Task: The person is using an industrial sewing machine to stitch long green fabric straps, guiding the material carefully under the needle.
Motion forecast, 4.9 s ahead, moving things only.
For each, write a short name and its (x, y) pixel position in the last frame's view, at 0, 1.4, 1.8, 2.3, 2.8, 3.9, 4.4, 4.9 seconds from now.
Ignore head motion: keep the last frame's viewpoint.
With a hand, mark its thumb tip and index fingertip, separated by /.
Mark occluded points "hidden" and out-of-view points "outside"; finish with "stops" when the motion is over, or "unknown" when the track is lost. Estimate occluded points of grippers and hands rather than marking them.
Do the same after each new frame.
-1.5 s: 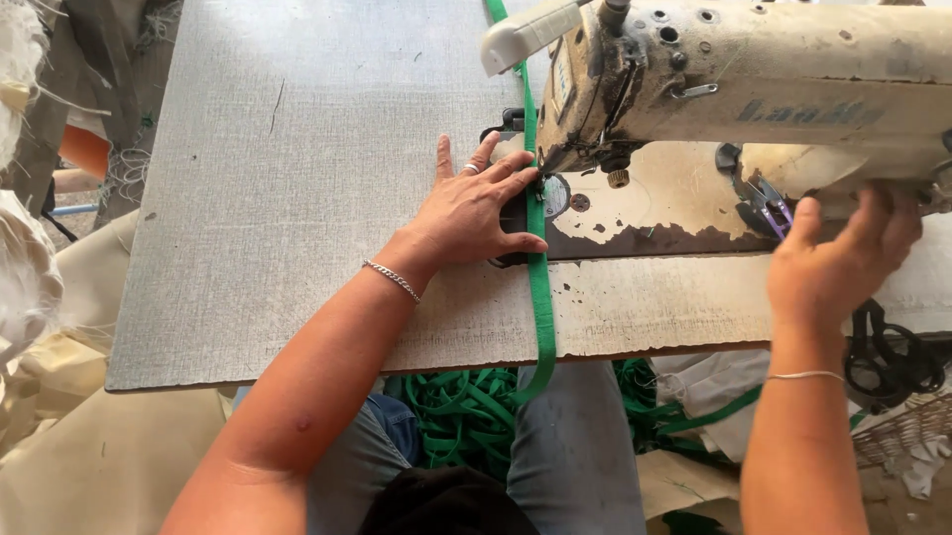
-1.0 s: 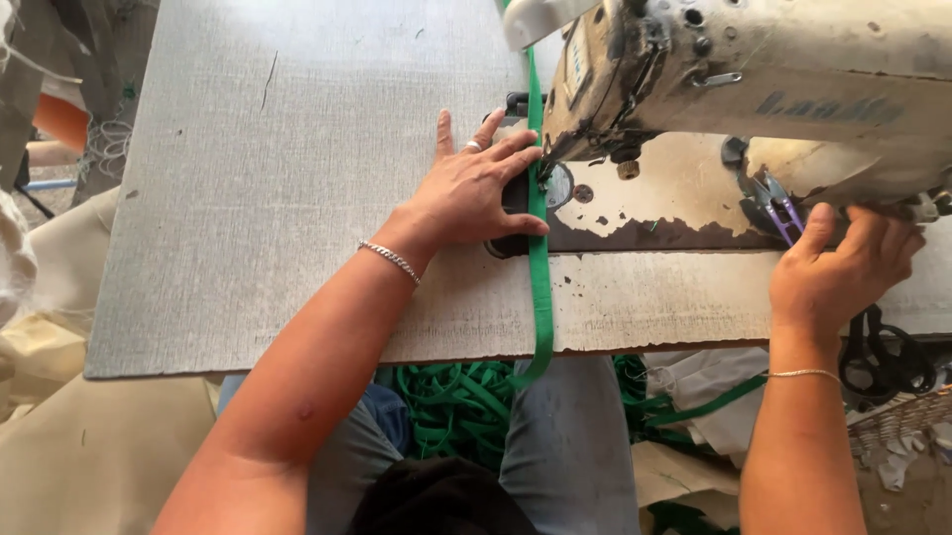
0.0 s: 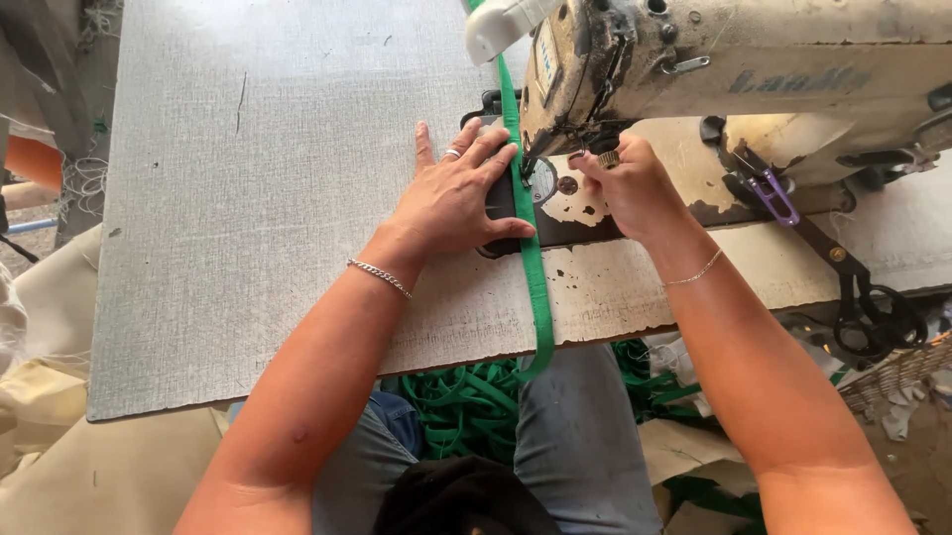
long green fabric strap: (531, 260) (524, 258) (527, 243) (527, 253) (528, 257) (528, 260) (531, 271) (539, 297)
purple thread snips: (766, 186) (766, 186) (756, 178) (642, 226) (548, 197) (554, 194) (653, 183) (653, 183)
left hand: (534, 235)/(513, 148) (525, 195)/(514, 202) (513, 183)/(510, 194) (518, 183)/(515, 189) (523, 185)/(518, 188) (534, 204)/(532, 205) (541, 430)/(503, 402) (554, 470)/(545, 485)
right hand: (577, 167)/(577, 166) (543, 197)/(547, 200) (750, 202)/(777, 196) (644, 243)/(639, 237) (552, 208)/(557, 203) (561, 193)/(567, 193) (610, 276)/(609, 282) (543, 365)/(514, 378)

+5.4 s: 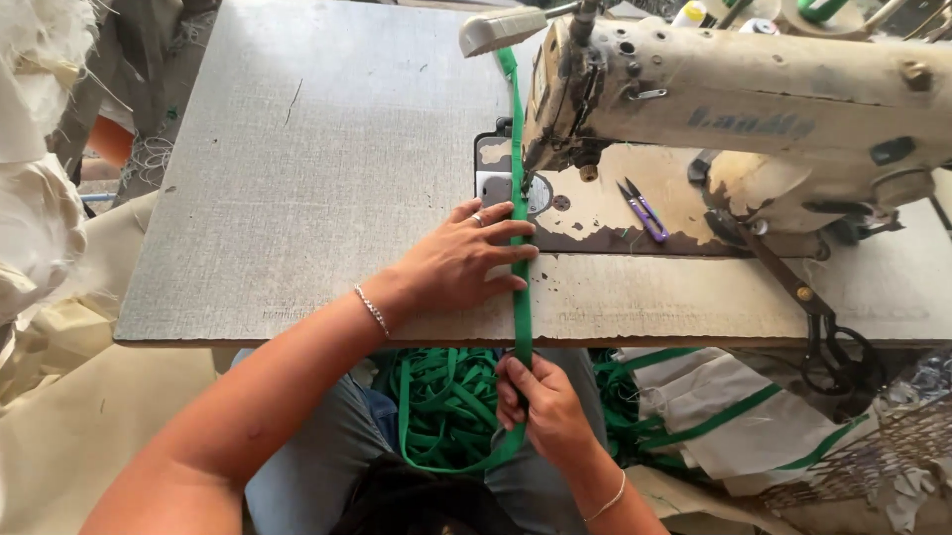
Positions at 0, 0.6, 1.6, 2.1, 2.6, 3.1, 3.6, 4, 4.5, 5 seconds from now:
long green fabric strap: (521, 282) (518, 274) (515, 271) (512, 269) stops

